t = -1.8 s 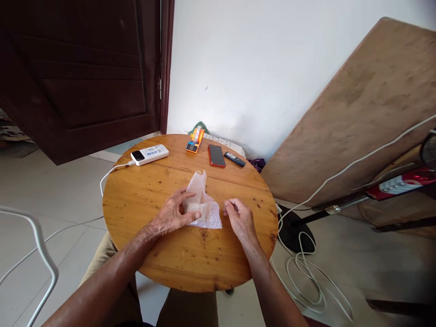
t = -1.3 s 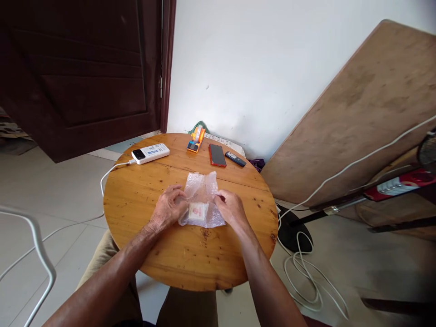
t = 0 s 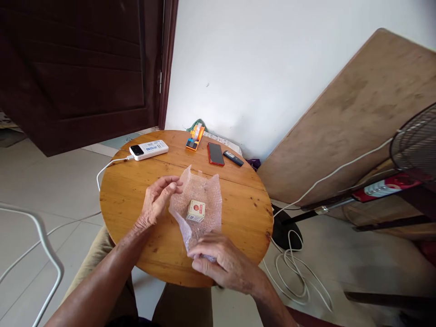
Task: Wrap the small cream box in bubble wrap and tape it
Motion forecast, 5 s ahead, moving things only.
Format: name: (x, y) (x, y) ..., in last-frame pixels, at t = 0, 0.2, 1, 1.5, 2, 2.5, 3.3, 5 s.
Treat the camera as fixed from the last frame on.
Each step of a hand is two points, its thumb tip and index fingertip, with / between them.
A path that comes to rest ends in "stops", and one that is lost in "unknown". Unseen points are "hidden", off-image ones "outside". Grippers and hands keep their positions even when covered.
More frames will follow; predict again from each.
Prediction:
small cream box: (196, 211) (196, 211) (237, 209) (245, 211) (245, 211) (245, 211) (243, 213) (200, 195)
bubble wrap sheet: (198, 209) (194, 210) (197, 216) (195, 213) (193, 207) (194, 208) (184, 204) (190, 206)
left hand: (176, 184)/(179, 180) (181, 197)/(182, 193) (188, 241)/(194, 205) (189, 239)/(192, 208) (191, 232)/(192, 202) (187, 228)/(189, 211) (192, 226)/(186, 222) (198, 231)/(210, 205)
right hand: (193, 260)/(188, 263) (194, 264)/(188, 267) (233, 213)/(237, 199) (209, 215)/(203, 201) (199, 209)/(196, 197) (206, 205)/(199, 200) (236, 212)/(237, 200) (199, 192)/(196, 189)

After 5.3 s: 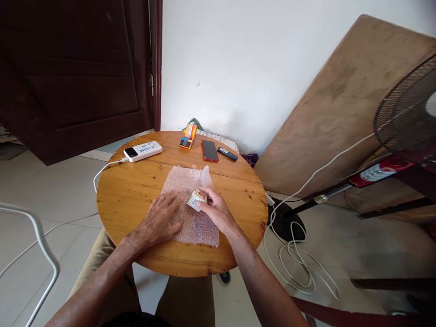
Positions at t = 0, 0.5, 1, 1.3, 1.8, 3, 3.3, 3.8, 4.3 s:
right hand: (196, 202)/(195, 189) (198, 212)/(197, 195) stops

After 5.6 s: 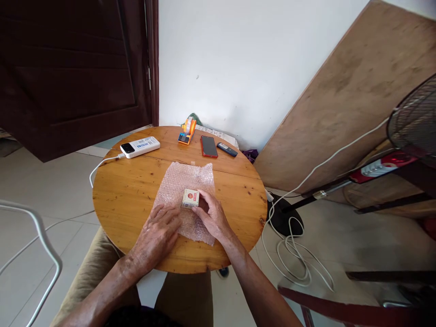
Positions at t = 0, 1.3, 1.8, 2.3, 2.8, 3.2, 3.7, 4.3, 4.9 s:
small cream box: (191, 199) (188, 205) (191, 207) (186, 216) (186, 217) (183, 218) (180, 216) (181, 213) (189, 217)
bubble wrap sheet: (186, 201) (183, 192) (186, 191) (187, 202) (185, 203) (186, 199) (182, 199) (186, 198) (194, 201)
left hand: (173, 226)/(182, 225) (173, 219)/(180, 222) (180, 202)/(183, 203) (178, 211)/(180, 215) (178, 210)/(179, 213) (178, 209)/(179, 210) (149, 205)/(145, 199) (169, 208)/(168, 208) (176, 227)/(184, 221)
right hand: (194, 207)/(194, 191) (201, 202)/(194, 193) (203, 203)/(201, 206) (203, 213)/(209, 223) (215, 211)/(217, 215) (183, 231)/(179, 216) (177, 230)/(175, 214) (180, 222)/(175, 215) (209, 221)/(205, 210)

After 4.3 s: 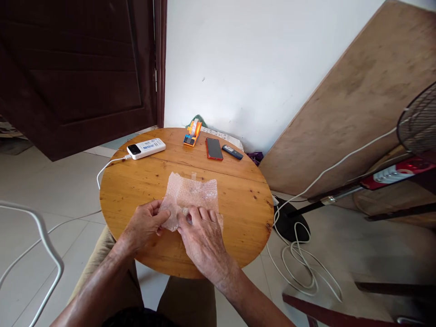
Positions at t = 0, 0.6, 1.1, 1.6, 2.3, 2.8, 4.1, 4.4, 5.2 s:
small cream box: (186, 216) (194, 221) (199, 221) (197, 221) (195, 222) (188, 222) (194, 216) (190, 217) (189, 218)
bubble wrap sheet: (191, 201) (199, 205) (200, 206) (199, 206) (193, 202) (189, 202) stops
left hand: (175, 211)/(173, 211) (181, 230)/(189, 225) (187, 220)/(188, 224) (186, 218)/(190, 218) (188, 220)/(191, 220) (186, 223)/(191, 205) (188, 215)/(192, 209) stops
right hand: (185, 225)/(180, 218) (214, 226)/(211, 214) (210, 220)/(219, 204) (209, 217)/(215, 203) (198, 211)/(204, 197) (201, 220)/(197, 202) (202, 202)/(196, 201) (201, 191)/(202, 187) (195, 186)/(198, 189)

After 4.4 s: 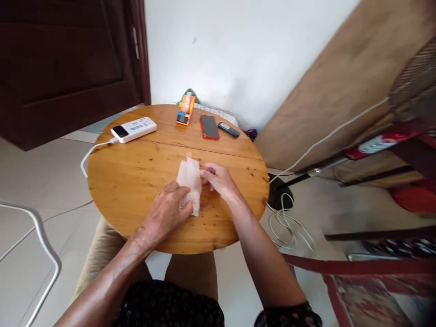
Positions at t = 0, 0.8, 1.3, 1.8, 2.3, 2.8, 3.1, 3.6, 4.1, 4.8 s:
bubble wrap sheet: (190, 185) (191, 183) (195, 184) (190, 196) (189, 207) (189, 209) (188, 209) (191, 202) stops
left hand: (188, 199)/(191, 196) (187, 200)/(193, 193) (185, 200)/(191, 191) (187, 199)/(185, 176) (190, 203)/(186, 200) (178, 215)/(184, 204) (178, 214)/(186, 203) (186, 205)/(187, 193) (189, 198)/(181, 204) (193, 202)/(183, 176)
right hand: (202, 173)/(202, 169) (195, 169)/(198, 171) (199, 181)/(201, 182) (200, 198)/(198, 201) (200, 209)/(194, 208) (199, 216)/(193, 213) (201, 217)/(189, 212) (200, 205)/(192, 198) (193, 206)/(192, 192) (204, 193)/(201, 183)

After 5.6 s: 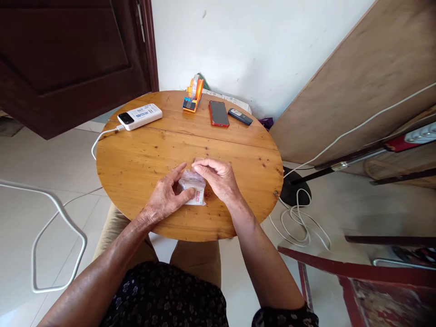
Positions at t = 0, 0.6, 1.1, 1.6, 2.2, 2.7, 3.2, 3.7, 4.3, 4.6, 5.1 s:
small cream box: (194, 193) (190, 184) (192, 183) (192, 178) (191, 176) (192, 176) (194, 178) (192, 176) (193, 178) (193, 177) (190, 176)
bubble wrap sheet: (193, 188) (190, 184) (190, 182) (191, 178) (190, 175) (192, 176) (194, 178) (191, 176) (192, 178) (192, 177) (188, 176)
left hand: (195, 189)/(186, 164) (189, 182)/(181, 165) (187, 191)/(190, 176) (187, 185)/(191, 171) (187, 184)/(190, 172) (188, 184)/(190, 172) (186, 185)/(189, 172) (184, 184)/(186, 177) stops
right hand: (194, 166)/(191, 168) (195, 172)/(187, 175) (197, 174)/(191, 175) (201, 173)/(195, 175) (196, 181)/(191, 178) (197, 181)/(192, 172) (211, 177)/(205, 169) (197, 181)/(192, 176) (205, 180)/(201, 166) (200, 182)/(196, 170) (193, 184)/(186, 177)

